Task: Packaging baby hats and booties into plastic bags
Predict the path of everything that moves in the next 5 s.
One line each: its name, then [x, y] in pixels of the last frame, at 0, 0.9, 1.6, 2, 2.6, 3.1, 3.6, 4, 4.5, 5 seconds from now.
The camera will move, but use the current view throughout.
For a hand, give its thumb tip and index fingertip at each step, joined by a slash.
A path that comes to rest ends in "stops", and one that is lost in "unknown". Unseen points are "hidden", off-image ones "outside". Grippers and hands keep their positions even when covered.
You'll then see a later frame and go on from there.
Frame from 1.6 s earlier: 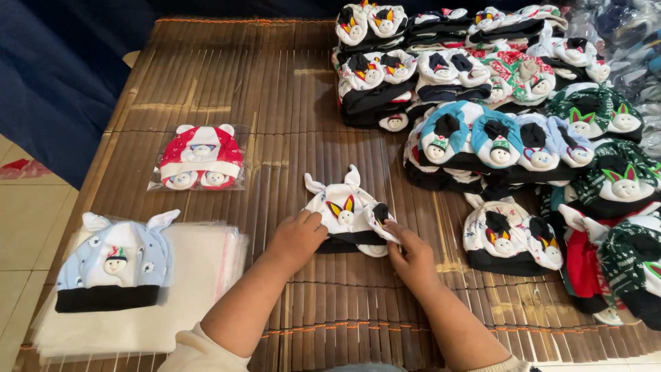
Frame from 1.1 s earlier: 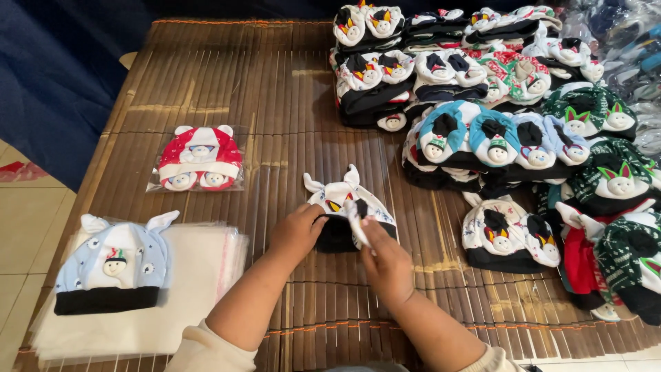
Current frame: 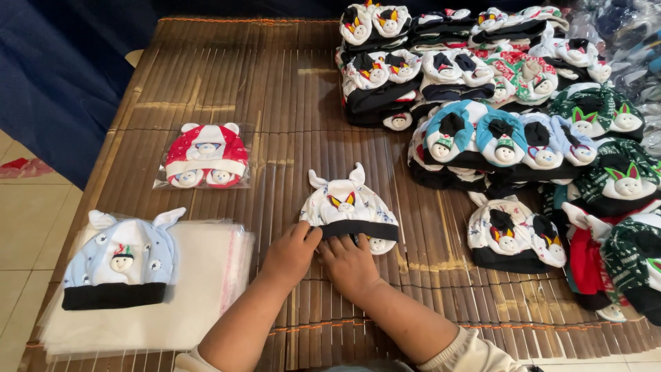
left hand: [311, 239]/[316, 234] [309, 241]/[301, 226] [304, 245]/[310, 233] [299, 245]/[302, 250] [331, 239]/[336, 219] [343, 222]/[350, 204] [341, 237]/[353, 208] [345, 235]/[348, 210] [333, 237]/[320, 209] [313, 231]/[302, 227]
right hand: [323, 258]/[323, 244] [386, 248]/[386, 235] [391, 245]/[391, 240] [396, 249]/[395, 247] [375, 202]/[372, 198] [355, 170]/[348, 163] [314, 174]/[318, 173] [318, 164]/[323, 163] [347, 236]/[344, 208] [386, 227]/[392, 220]

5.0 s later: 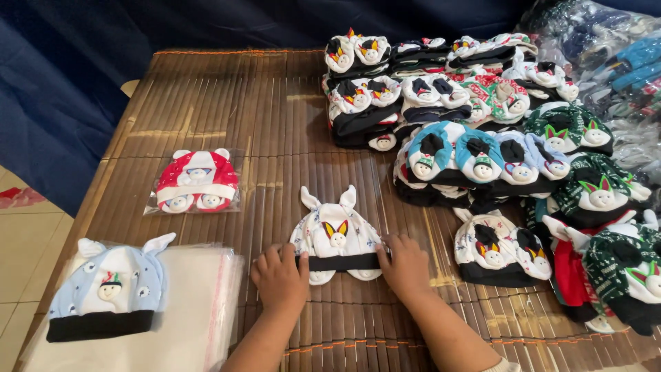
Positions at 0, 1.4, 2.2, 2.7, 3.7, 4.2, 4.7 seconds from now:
clear plastic bag: hidden hidden [175, 307] [168, 314] [232, 295] [273, 274] [282, 259]
left hand: [305, 255]/[293, 251] [299, 264]/[285, 250] [192, 321]/[189, 311] [189, 317]/[188, 296] [161, 291]/[154, 268] [248, 274]/[226, 250] [288, 267]/[275, 239]
right hand: [376, 248]/[383, 241] [373, 255]/[386, 246] [273, 290]/[269, 284] [196, 311]/[184, 287] [264, 279]/[260, 270] [332, 282]/[325, 266] [379, 244]/[401, 231]

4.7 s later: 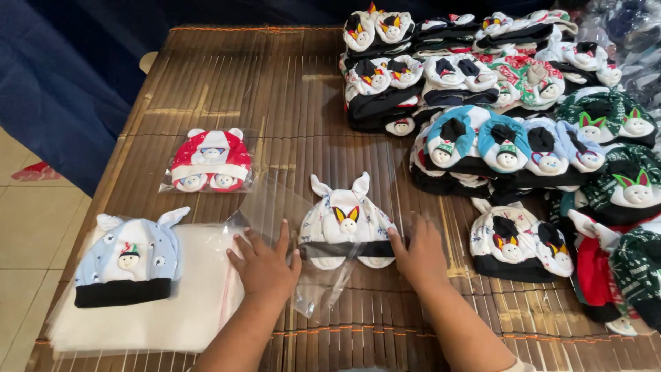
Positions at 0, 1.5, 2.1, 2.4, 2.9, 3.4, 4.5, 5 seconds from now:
white baby hat with ears and black brim: [347, 224] [379, 223] [382, 225] [379, 222] [367, 215] [366, 217] [367, 212] [376, 211]
white baby bootie with bunny face: [327, 262] [366, 263] [368, 264] [374, 264] hidden hidden hidden hidden
white baby bootie with bunny face: [376, 261] [410, 256] [414, 256] hidden hidden hidden hidden hidden
clear plastic bag: [289, 243] [295, 243] [293, 247] [298, 253] [299, 256] [296, 257] [298, 232] [303, 230]
left hand: [295, 251]/[283, 222] [317, 252]/[332, 252] [335, 250]/[349, 230] [344, 259]/[358, 241] [345, 255]/[352, 238] [337, 262]/[336, 253] [328, 298]/[322, 273] [310, 288]/[309, 279]
right hand: [388, 231]/[411, 219] [405, 229]/[421, 217] [405, 234]/[425, 213] [404, 231]/[418, 203] [365, 253]/[359, 236] [354, 268]/[346, 243] [366, 258]/[362, 235] [395, 249]/[370, 231]

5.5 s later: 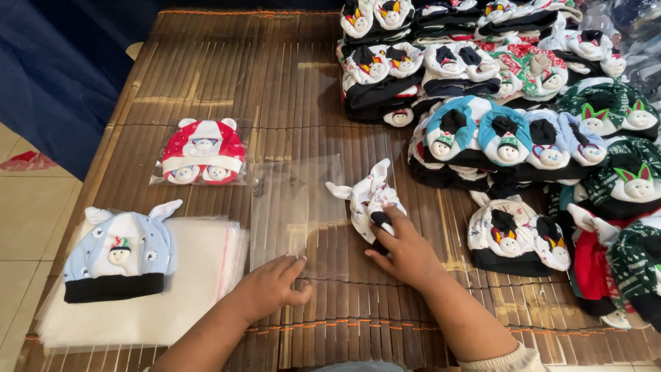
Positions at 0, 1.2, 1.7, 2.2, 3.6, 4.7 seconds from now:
white baby hat with ears and black brim: [374, 207] [365, 264] [363, 261] [380, 258] [376, 236] [360, 242]
clear plastic bag: [299, 217] [297, 191] [305, 186] [306, 184] [308, 192] [317, 196]
left hand: [295, 284]/[304, 272] [324, 232]/[322, 229] [323, 236]/[335, 217] [320, 236]/[336, 222] [341, 248]/[347, 221] [346, 237]/[356, 220]
right hand: [370, 250]/[372, 227] [398, 304]/[385, 287] [399, 288]/[380, 276] [409, 284]/[392, 266] [389, 266]/[391, 246] [371, 281]/[365, 260]

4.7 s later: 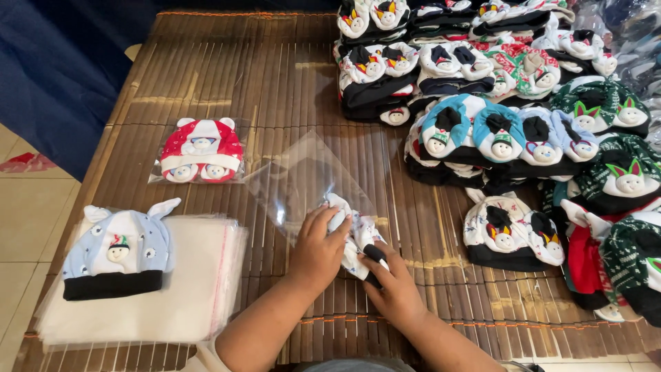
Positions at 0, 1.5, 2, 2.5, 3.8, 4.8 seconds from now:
white baby hat with ears and black brim: [356, 240] [341, 215] [334, 216] [337, 217] [325, 203] [322, 196]
clear plastic bag: [313, 194] [324, 209] [321, 210] [324, 211] [322, 210] [327, 216]
left hand: [342, 235]/[352, 218] [375, 259]/[385, 241] [372, 255]/[379, 238] [369, 255]/[378, 240] [373, 255]/[382, 244] [371, 284]/[374, 253]
right hand: [368, 278]/[361, 258] [351, 255]/[349, 234] [347, 253]/[345, 229] [364, 260]/[362, 233] [310, 256]/[308, 224] [333, 256]/[323, 227]

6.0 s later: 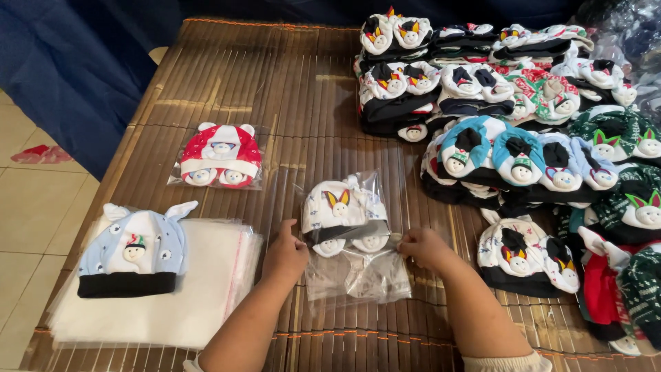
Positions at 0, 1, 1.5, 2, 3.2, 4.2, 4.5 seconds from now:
clear plastic bag: [351, 238] [348, 244] [348, 244] [348, 244] [351, 250] [347, 236] [349, 222]
left hand: [301, 245]/[293, 223] [341, 211]/[338, 186] [341, 212]/[340, 184] [307, 227]/[299, 207] [306, 268]/[305, 265] [299, 256]/[302, 255] [302, 249]/[301, 248]
right hand: [404, 248]/[403, 248] [342, 209]/[343, 186] [342, 209]/[344, 185] [398, 206]/[399, 198] [400, 262]/[400, 258] [400, 255]/[401, 251] [406, 246]/[405, 242]

